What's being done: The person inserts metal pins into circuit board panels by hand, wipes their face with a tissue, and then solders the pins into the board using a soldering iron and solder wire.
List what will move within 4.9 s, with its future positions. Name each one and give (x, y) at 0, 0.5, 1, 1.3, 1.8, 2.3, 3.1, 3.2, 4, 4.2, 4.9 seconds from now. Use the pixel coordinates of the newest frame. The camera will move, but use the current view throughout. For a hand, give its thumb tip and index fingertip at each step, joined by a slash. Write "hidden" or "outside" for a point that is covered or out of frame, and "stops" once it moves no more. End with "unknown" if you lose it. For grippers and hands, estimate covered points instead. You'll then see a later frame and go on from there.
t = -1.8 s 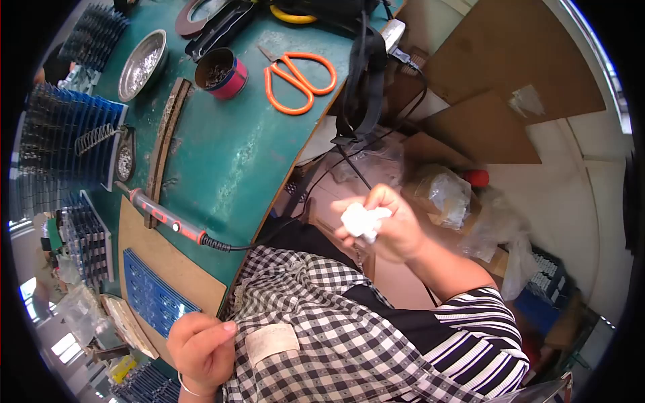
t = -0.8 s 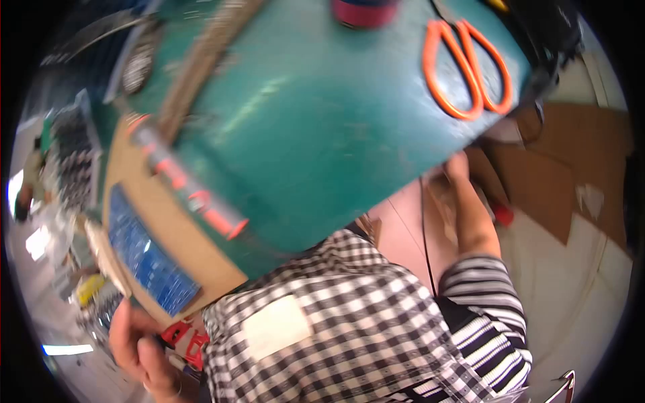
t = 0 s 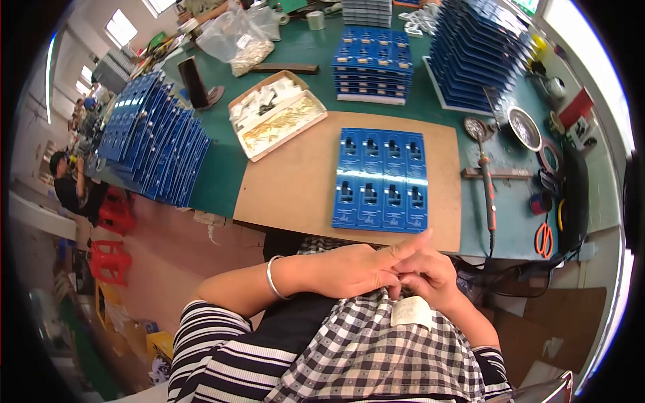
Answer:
thin solder wire: hidden hidden hidden hidden hidden hidden hidden hidden (332, 164) (330, 166) (314, 159)
left hand: (395, 283)/(425, 222) (319, 177)/(313, 177) (272, 112)/(274, 91) (280, 110)/(281, 91) (298, 109)/(304, 95) (269, 118)/(274, 112) (275, 118)/(278, 114) (276, 117)/(277, 115) (334, 196)/(336, 200) (335, 198)/(339, 202) (325, 188)/(330, 189)
right hand: (394, 286)/(396, 272) (430, 181)/(430, 181) (459, 175)/(435, 158) (436, 142)/(328, 139) (396, 149)/(392, 134) (451, 184)/(446, 203) (445, 186)/(442, 201) (444, 185)/(442, 200) (390, 184)/(390, 182) (355, 194)/(352, 186) (371, 187)/(365, 181)

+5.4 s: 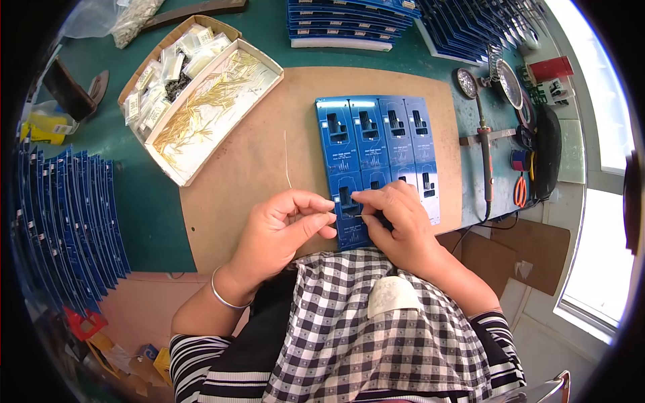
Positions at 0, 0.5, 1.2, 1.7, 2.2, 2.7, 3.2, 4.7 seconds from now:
thin solder wire: (286, 166) (317, 164) (323, 165) (323, 166) (325, 164) (330, 173) (335, 178) (322, 173)
small bunch of gold metal pins: (332, 213) (359, 219) (356, 215) (358, 214) (356, 218) (359, 225) (362, 228) (357, 227)
left hand: (322, 217)/(329, 208) (349, 223)/(355, 212) (351, 219)/(354, 211) (350, 218)/(354, 212) (356, 222)/(356, 208) (354, 230)/(355, 213) (355, 229)/(357, 223) (350, 229)/(355, 221)
right hand: (371, 214)/(357, 197) (400, 213)/(397, 178) (392, 211)/(381, 184) (386, 214)/(384, 206) (388, 219)/(385, 209) (369, 229)/(371, 224) (386, 226)/(389, 221) (396, 213)/(387, 197)

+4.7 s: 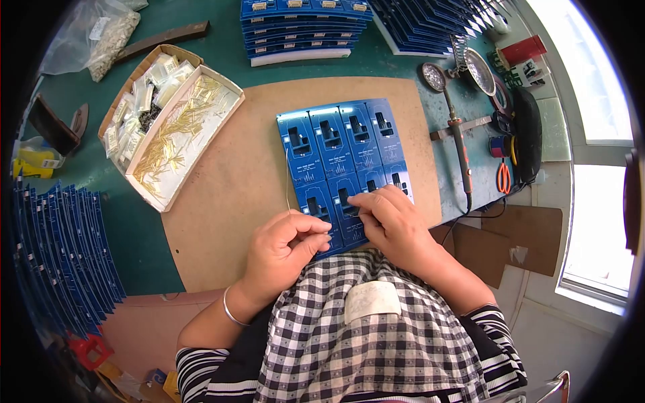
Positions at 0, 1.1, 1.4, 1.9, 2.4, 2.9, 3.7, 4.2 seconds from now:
thin solder wire: (287, 186) (297, 185) (305, 187) (307, 184) (309, 181) (309, 182) (307, 182) (311, 186)
small bunch of gold metal pins: (328, 235) (332, 228) (340, 231) hidden hidden hidden hidden hidden
left hand: (322, 238)/(324, 229) (326, 234)/(327, 220) (334, 236)/(331, 217) (348, 233)/(351, 228) (338, 228)/(341, 224) (339, 229)/(342, 224) (336, 231)/(339, 222) (338, 234)/(342, 222)
right hand: (367, 217)/(355, 203) (360, 230)/(356, 216) (359, 235)/(358, 221) (395, 209)/(402, 202) (390, 206)/(393, 201) (395, 208)/(391, 198) (393, 221)/(392, 201) (384, 232)/(388, 202)

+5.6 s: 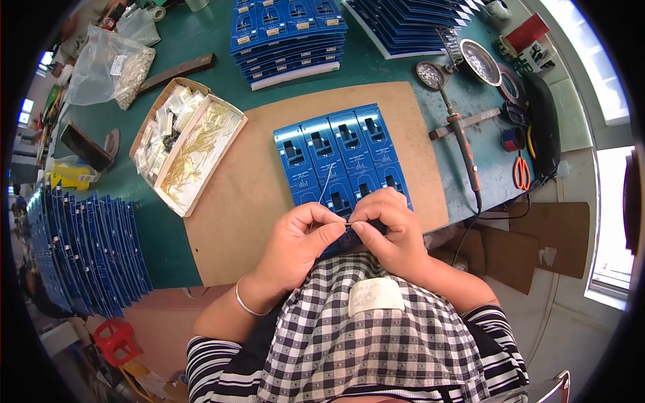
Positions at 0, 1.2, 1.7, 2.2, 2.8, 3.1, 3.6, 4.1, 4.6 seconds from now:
thin solder wire: (326, 185) hidden hidden hidden (295, 183) (302, 175) (317, 184) (315, 179) (305, 177)
small bunch of gold metal pins: (345, 224) (328, 221) (327, 220) (326, 220) (325, 215) (324, 212) (335, 217) (335, 219) (329, 222)
left hand: (339, 225)/(340, 223) (320, 224)/(319, 218) (319, 224)/(318, 218) (323, 222)/(321, 214) (320, 227)/(324, 212) (317, 209)/(321, 209) (326, 213)/(331, 213) (327, 219)/(330, 215) (322, 220)/(323, 215)
right hand: (353, 230)/(355, 224) (407, 203)/(408, 197) (407, 201)/(405, 195) (404, 219)/(402, 193) (399, 219)/(402, 191) (350, 226)/(346, 204) (345, 225)/(346, 216) (417, 178)/(412, 180) (407, 181)/(409, 178)

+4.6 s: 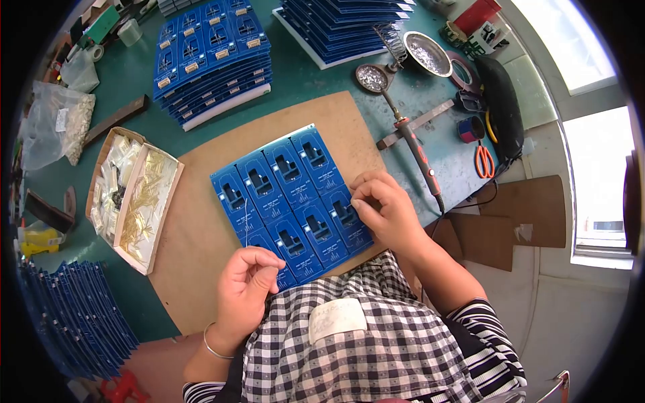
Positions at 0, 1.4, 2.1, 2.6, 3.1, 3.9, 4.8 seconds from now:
thin solder wire: (246, 225) (268, 224) (251, 218) (254, 202) (271, 200) (260, 200) (197, 230)
small bunch of gold metal pins: (279, 266) (296, 257) (274, 250) (276, 245) (288, 240) (295, 241) hidden
left hand: (272, 265)/(271, 260) (292, 267)/(289, 249) (270, 254)/(267, 250) (274, 249)/(269, 244) (282, 244)/(280, 240) (289, 244)/(285, 241) (243, 259)/(211, 221)
right hand: (356, 203)/(358, 200) (306, 252)/(308, 251) (354, 204)/(358, 202) (353, 206)/(355, 202) (362, 224)/(354, 203) (368, 242)/(364, 223) (297, 231)/(298, 227)

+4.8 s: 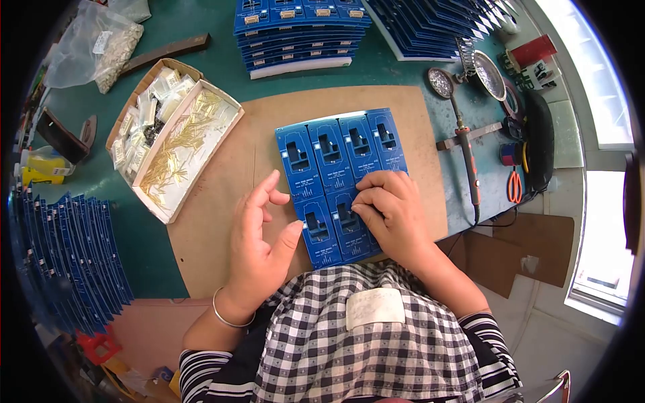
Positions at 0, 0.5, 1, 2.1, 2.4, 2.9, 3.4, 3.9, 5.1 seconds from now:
gray and orange soldering iron: (467, 154) (467, 154) (467, 154) (370, 157) (354, 169) (441, 153) (393, 169) (387, 173) (390, 166)
thin solder wire: (254, 183) (300, 189) (343, 194) (346, 197) (337, 202) (291, 158) (285, 156) stops
left hand: (299, 226)/(273, 176) (295, 227)/(280, 178) (339, 245)/(353, 213) (325, 206)/(328, 193) (315, 209)/(317, 203) (268, 172)/(269, 165) (262, 173)/(263, 168) stops
right hand: (358, 208)/(361, 203) (357, 221)/(354, 209) (483, 195)/(464, 180) (360, 225)/(369, 189) (356, 213)/(355, 201) (443, 178)/(451, 151) (386, 176)/(398, 161) (376, 183)/(390, 168) (386, 179)/(385, 156)

